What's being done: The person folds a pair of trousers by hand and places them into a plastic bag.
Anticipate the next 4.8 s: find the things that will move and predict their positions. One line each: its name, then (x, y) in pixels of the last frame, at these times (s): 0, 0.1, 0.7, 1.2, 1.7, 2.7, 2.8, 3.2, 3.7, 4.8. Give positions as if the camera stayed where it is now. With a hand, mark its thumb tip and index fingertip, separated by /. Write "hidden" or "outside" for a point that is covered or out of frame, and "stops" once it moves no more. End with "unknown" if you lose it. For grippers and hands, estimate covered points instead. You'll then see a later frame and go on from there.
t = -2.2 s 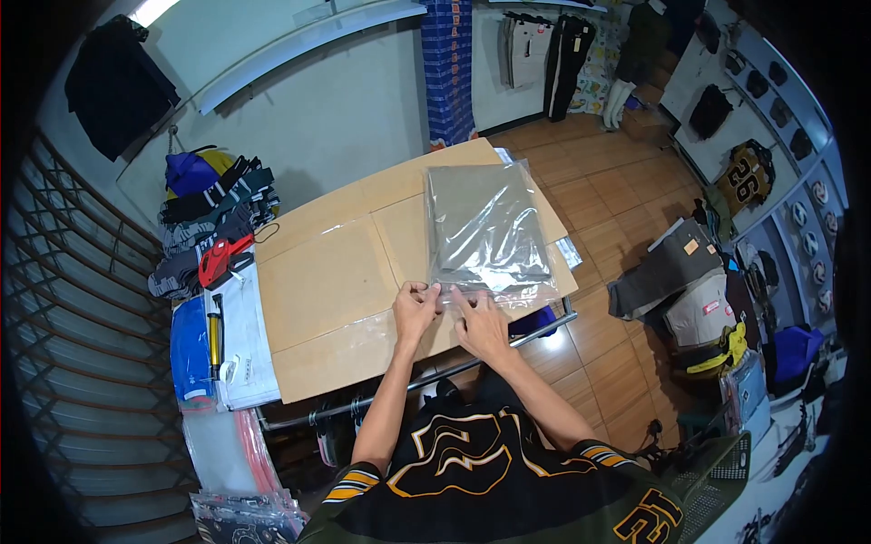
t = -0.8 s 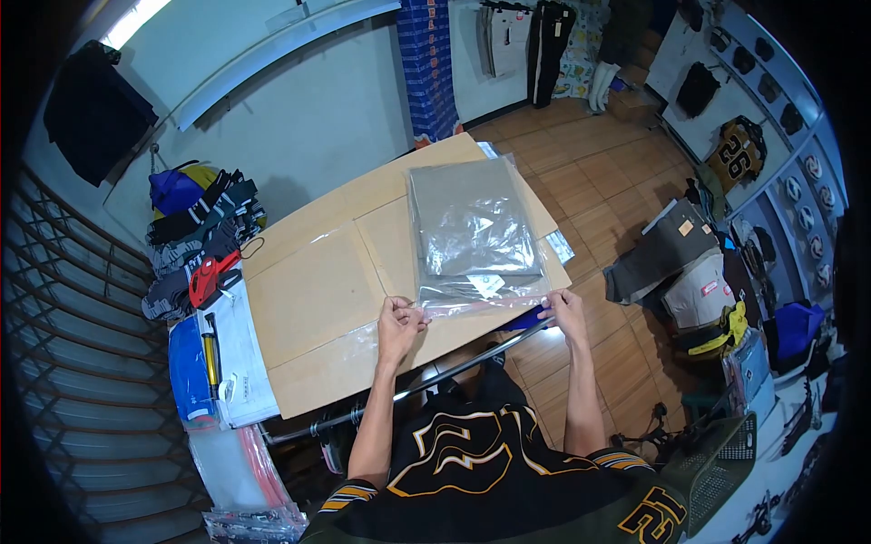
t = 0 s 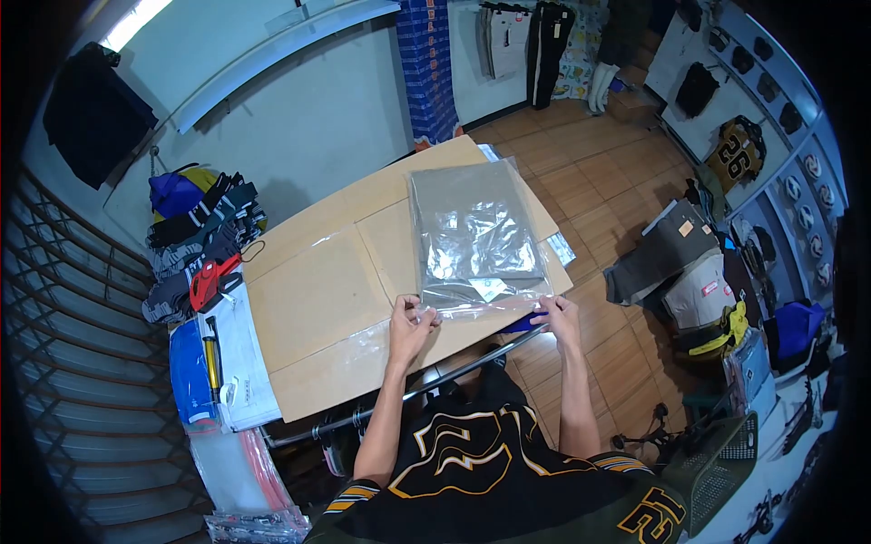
left hand: (431, 309)/(419, 302) (431, 310)/(418, 303) (434, 309)/(420, 297) (440, 310)/(427, 299) (444, 308)/(432, 298) (453, 307)/(436, 297) (455, 307)/(436, 297) (460, 306)/(437, 295) (464, 306)/(442, 295) (430, 310)/(393, 296)
right hand: (543, 295)/(537, 302) (542, 296)/(537, 303) (538, 298)/(531, 302) (534, 299)/(529, 303) (532, 298)/(527, 303) (525, 300)/(522, 304) (524, 299)/(520, 304) (522, 300)/(516, 303) (517, 301)/(509, 306) (558, 279)/(553, 285)

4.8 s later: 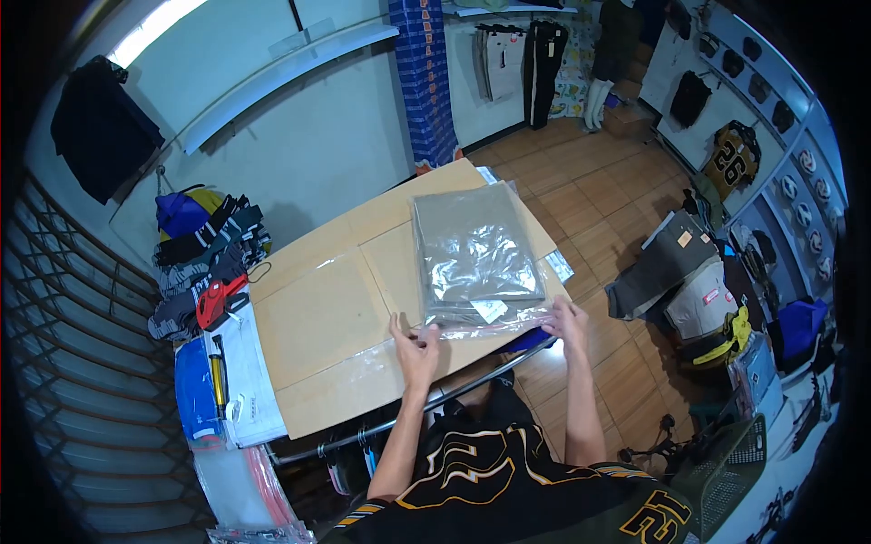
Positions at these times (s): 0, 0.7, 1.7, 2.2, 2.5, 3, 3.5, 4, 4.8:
khaki trousers in clear plastic bag: (478, 257) (505, 279) (654, 244) (615, 165) (566, 139) (490, 79) (420, 35) (369, 35) (365, 35)
left hand: (433, 328)/(397, 316) (457, 280)/(452, 295) (638, 226)/(635, 221) (598, 156)/(592, 155) (550, 136)/(544, 138) (477, 80)/(472, 82) (401, 36)/(399, 39) (350, 35)/(347, 41) (337, 39)/(326, 43)
right hand: (557, 295)/(553, 301) (556, 295)/(555, 280) (681, 250)/(683, 248) (640, 165)/(640, 162) (587, 130)/(586, 128) (507, 68)/(505, 67) (437, 26)/(437, 26) (385, 24)/(385, 24) (405, 25)/(406, 19)

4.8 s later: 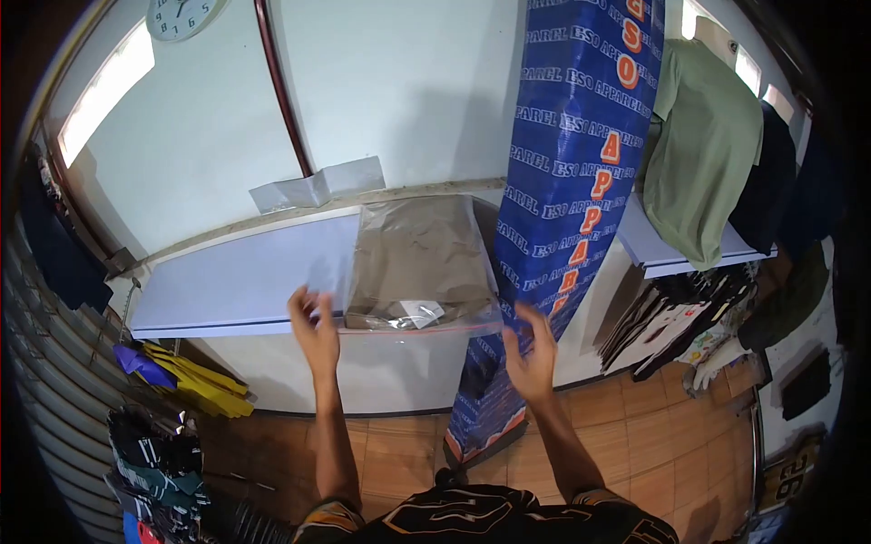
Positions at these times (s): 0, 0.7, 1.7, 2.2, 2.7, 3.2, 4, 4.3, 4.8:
left hand: (326, 297)/(304, 288) (547, 488)/(541, 480) (620, 502)/(617, 503) (681, 517)/(679, 517) outside outside outside outside unknown
right hand: (510, 329)/(521, 306) (580, 543)/(578, 542) outside outside outside outside outside outside outside

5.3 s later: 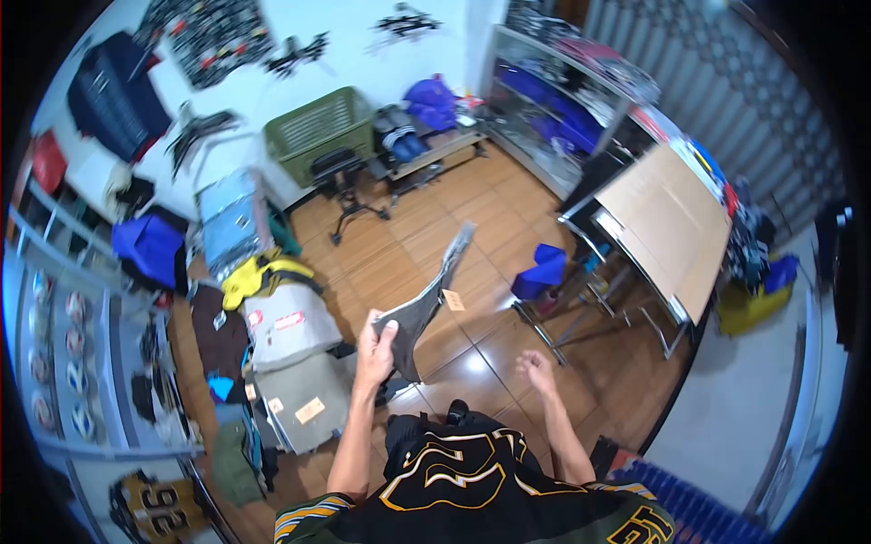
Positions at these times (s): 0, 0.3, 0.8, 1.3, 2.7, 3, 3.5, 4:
dark gray trousers with tags: (415, 316) (513, 329) (632, 289) (663, 238) (643, 257) (640, 253) (635, 254) (649, 239)
left hand: (394, 321)/(393, 325) (486, 278)/(485, 282) (625, 186)/(631, 182) (659, 136)/(660, 136) (631, 193)/(635, 195) (641, 198)/(647, 204) (656, 219)/(662, 223) (681, 208)/(685, 209)
right hand: (520, 359)/(521, 353) (577, 344)/(586, 324) (703, 319)/(708, 320) (734, 260)/(723, 275) (662, 237)/(674, 246) (661, 236)/(674, 246) (662, 236)/(674, 246) (661, 242)/(668, 254)

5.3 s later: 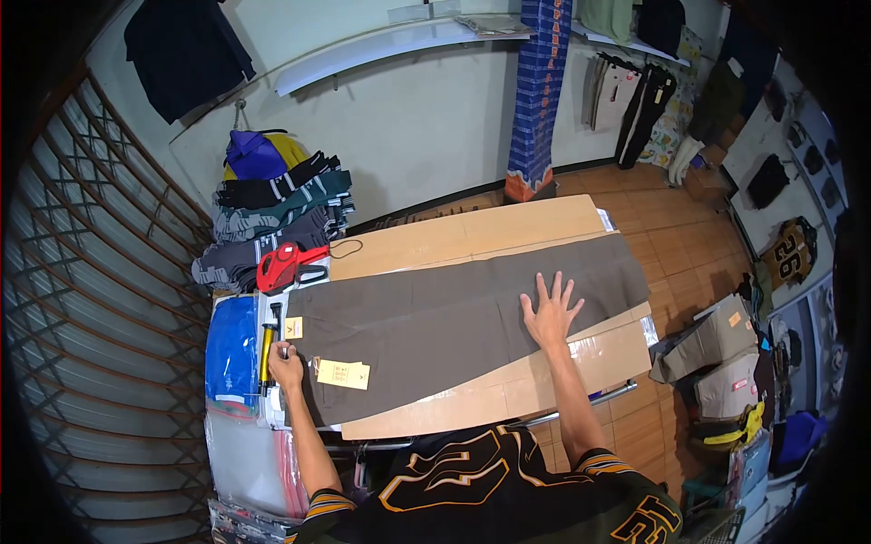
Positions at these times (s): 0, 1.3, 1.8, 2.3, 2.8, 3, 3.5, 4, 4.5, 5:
dark gray trousers with tags: (456, 324) (450, 319) (467, 314) (467, 314) (474, 311) (459, 315) (362, 399) (376, 338) (374, 337) (387, 339)
cardboard folding board: (476, 320) (476, 320) (487, 315) (496, 314) (495, 320) (493, 319) (462, 313) (475, 311) stops
left hand: (290, 348)/(287, 347) (289, 348)/(282, 344) (330, 371)/(313, 364) (333, 370)/(313, 366) (314, 387)/(301, 384) (297, 396)/(289, 394) (297, 395)/(287, 397) (295, 339)/(277, 337) stops
right hand: (525, 299)/(542, 276) (519, 300)/(534, 276) (628, 318)/(652, 310) (659, 301)/(670, 301) (559, 325)/(563, 313) (491, 366)/(505, 332) (444, 380)/(447, 348) (494, 354)/(495, 373) (480, 326)/(490, 317) (474, 310)/(485, 310)

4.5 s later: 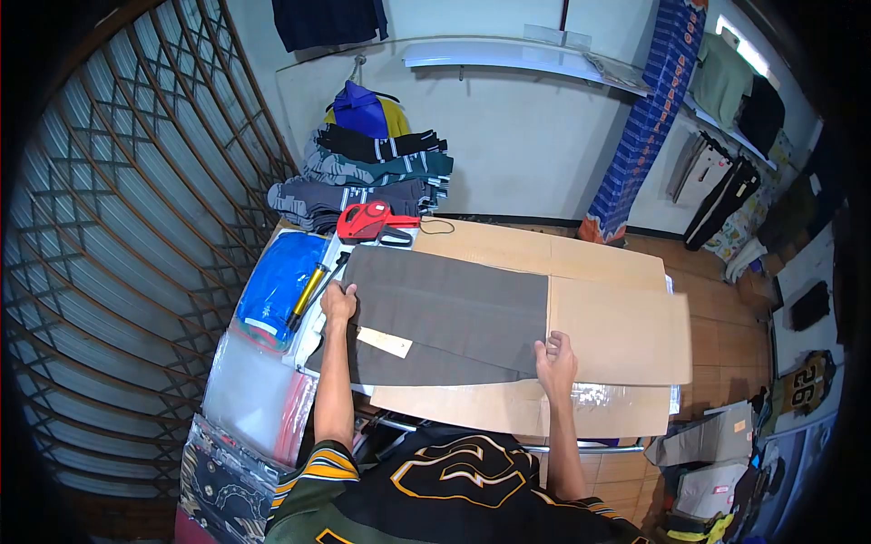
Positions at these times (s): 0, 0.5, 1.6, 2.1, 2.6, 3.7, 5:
dark gray trousers with tags: (442, 317) (452, 323) (549, 346) (552, 345) (545, 346) (532, 350) (486, 343)
cardboard folding board: (531, 326) (531, 326) (531, 326) (531, 326) (531, 326) (542, 344) (544, 339)
left hand: (353, 286)/(340, 285) (352, 292)/(340, 285) (449, 323)/(437, 312) (450, 324)/(438, 315) (447, 323)/(439, 316) (421, 336)/(417, 325) (470, 357)/(459, 337)
right hand: (543, 340)/(553, 335) (539, 325)/(547, 328) (631, 344)/(637, 342) (632, 343)/(640, 342) (658, 353)/(678, 352) (626, 374)/(589, 363) (544, 341)/(546, 333)

